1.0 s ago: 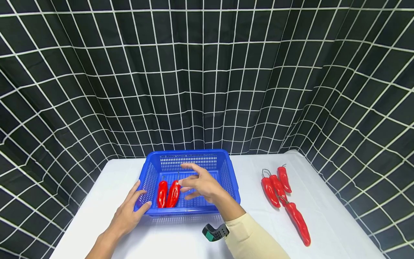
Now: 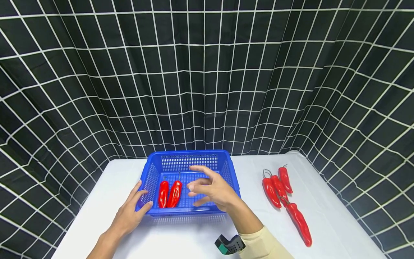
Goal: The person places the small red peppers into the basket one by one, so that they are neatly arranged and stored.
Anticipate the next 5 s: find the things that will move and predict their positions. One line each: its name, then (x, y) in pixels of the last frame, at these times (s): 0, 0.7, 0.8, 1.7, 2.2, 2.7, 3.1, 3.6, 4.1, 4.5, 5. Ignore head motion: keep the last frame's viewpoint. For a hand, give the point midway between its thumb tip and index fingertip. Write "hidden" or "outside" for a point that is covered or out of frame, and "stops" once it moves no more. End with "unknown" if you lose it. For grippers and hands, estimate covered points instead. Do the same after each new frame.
right hand: (193, 177) (197, 181) (199, 181) (217, 183) (228, 182) (241, 182) (250, 183) (263, 183) (275, 181) (282, 181) (290, 187)

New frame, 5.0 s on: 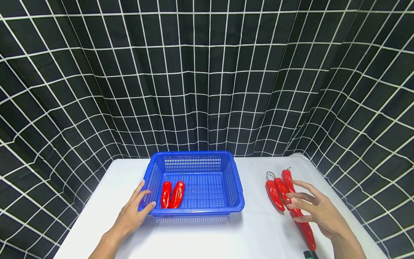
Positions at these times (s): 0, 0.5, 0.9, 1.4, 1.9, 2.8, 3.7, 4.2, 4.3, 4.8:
long red pepper: (303, 227) (303, 227) (303, 227) (303, 227) (303, 227) (304, 228) (304, 221) (302, 211) (301, 209) (289, 202)
right hand: (295, 190) (304, 194) (307, 200) (305, 206) (302, 213) (303, 216) (306, 211) (306, 197) (305, 195) (294, 187)

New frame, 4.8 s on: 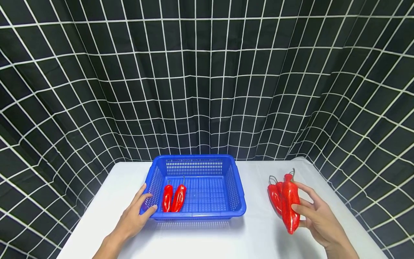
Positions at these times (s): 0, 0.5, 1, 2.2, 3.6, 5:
long red pepper: (290, 206) (275, 199) (256, 193) (226, 187) (210, 189) (195, 190)
right hand: (296, 191) (282, 186) (263, 181) (233, 176) (215, 178) (201, 182)

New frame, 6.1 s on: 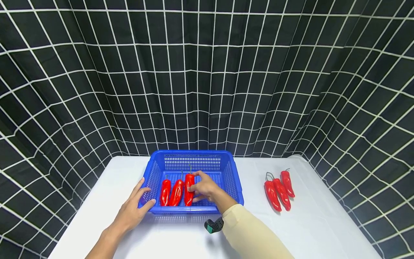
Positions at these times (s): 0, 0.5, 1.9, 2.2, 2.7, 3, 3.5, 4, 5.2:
right hand: (194, 183) (193, 185) (196, 183) (198, 181) (204, 176) (209, 173) (220, 168) (236, 165) (265, 161)

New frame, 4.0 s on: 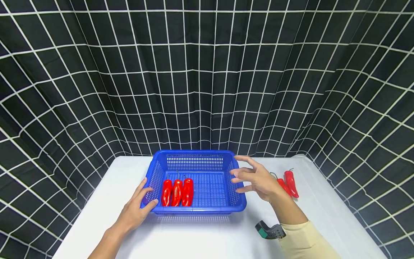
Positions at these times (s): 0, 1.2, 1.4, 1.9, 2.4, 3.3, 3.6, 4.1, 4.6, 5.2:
right hand: (238, 165) (268, 161) (272, 161) (288, 159) (298, 158) (302, 167) (302, 170) (302, 173) (300, 176) (296, 177)

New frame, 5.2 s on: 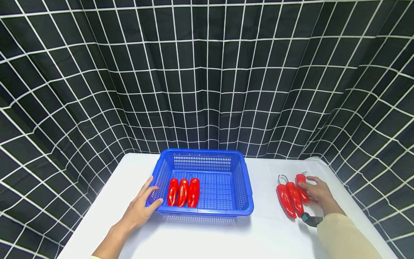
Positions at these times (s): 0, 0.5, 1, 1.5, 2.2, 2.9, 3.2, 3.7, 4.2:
red pepper with curved stem: (302, 188) (302, 188) (308, 190) (313, 189) (312, 191) (307, 194) (305, 192) (297, 191) (286, 188)
right hand: (309, 181) (311, 182) (317, 183) (322, 181) (322, 182) (316, 184) (314, 182) (306, 179) (294, 176)

